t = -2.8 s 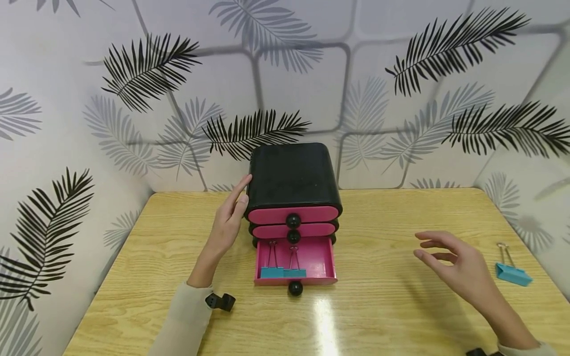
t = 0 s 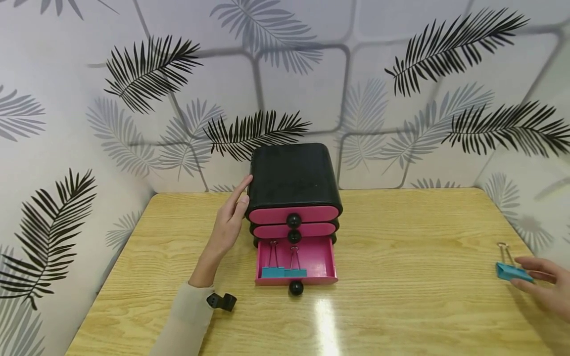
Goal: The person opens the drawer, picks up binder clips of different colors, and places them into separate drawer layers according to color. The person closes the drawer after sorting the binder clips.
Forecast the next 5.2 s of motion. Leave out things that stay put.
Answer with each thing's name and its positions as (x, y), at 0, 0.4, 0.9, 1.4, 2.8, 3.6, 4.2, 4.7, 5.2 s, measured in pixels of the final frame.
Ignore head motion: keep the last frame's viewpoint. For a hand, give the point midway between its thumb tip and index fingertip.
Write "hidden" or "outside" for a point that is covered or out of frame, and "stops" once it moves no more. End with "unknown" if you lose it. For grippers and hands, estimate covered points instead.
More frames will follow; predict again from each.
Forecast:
blue binder clip: (511, 271) (512, 271) (507, 270) (498, 263) (466, 258) (439, 255) (414, 253) (400, 253) (388, 253)
right hand: (494, 260) (490, 264) (486, 261) (483, 255) (457, 253) (433, 251) (411, 251) (397, 250) (388, 251)

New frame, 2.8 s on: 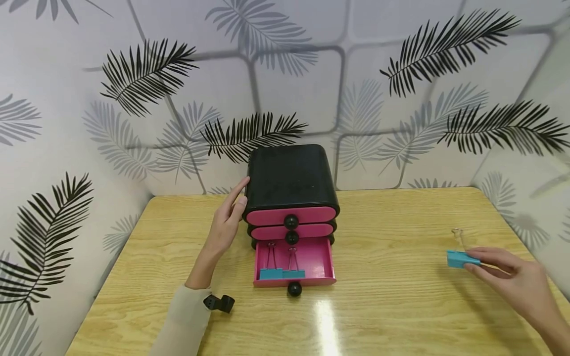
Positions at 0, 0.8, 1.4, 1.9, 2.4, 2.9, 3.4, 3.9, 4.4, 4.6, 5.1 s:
blue binder clip: (462, 257) (436, 254) (410, 252) (397, 252) (385, 252) (370, 260) (357, 265) (345, 270) (332, 271) (328, 270) (321, 266)
right hand: (454, 252) (431, 251) (408, 250) (395, 250) (385, 251) (371, 258) (358, 262) (348, 266) (336, 266) (332, 264) (325, 259)

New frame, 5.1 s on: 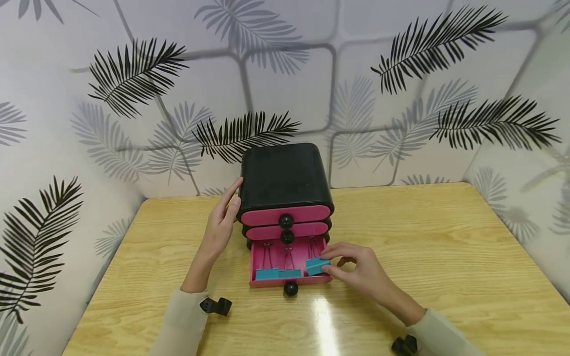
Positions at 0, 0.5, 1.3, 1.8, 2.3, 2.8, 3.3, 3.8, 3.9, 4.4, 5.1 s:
blue binder clip: (316, 264) (307, 264) (303, 263) (298, 263) (293, 263) (292, 263) (302, 260) stops
right hand: (320, 257) (316, 258) (314, 260) (313, 262) (313, 262) (314, 265) (317, 257) (312, 272) (310, 276) (302, 280) (292, 285)

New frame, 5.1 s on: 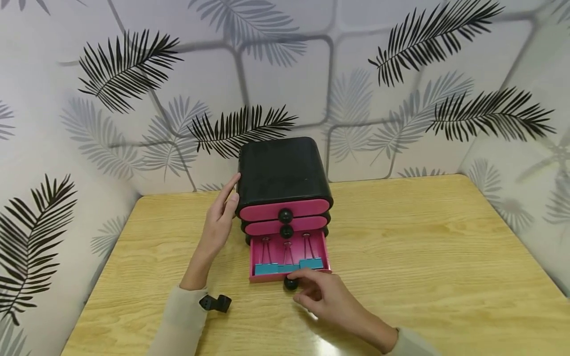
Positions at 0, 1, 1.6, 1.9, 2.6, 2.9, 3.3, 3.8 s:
pink drawer with black knob: (289, 258) (289, 255) (288, 250) (287, 247) (287, 244) (287, 243) stops
right hand: (292, 279) (291, 270) (289, 259) (289, 255) (289, 246) (289, 244) (289, 240) (290, 239)

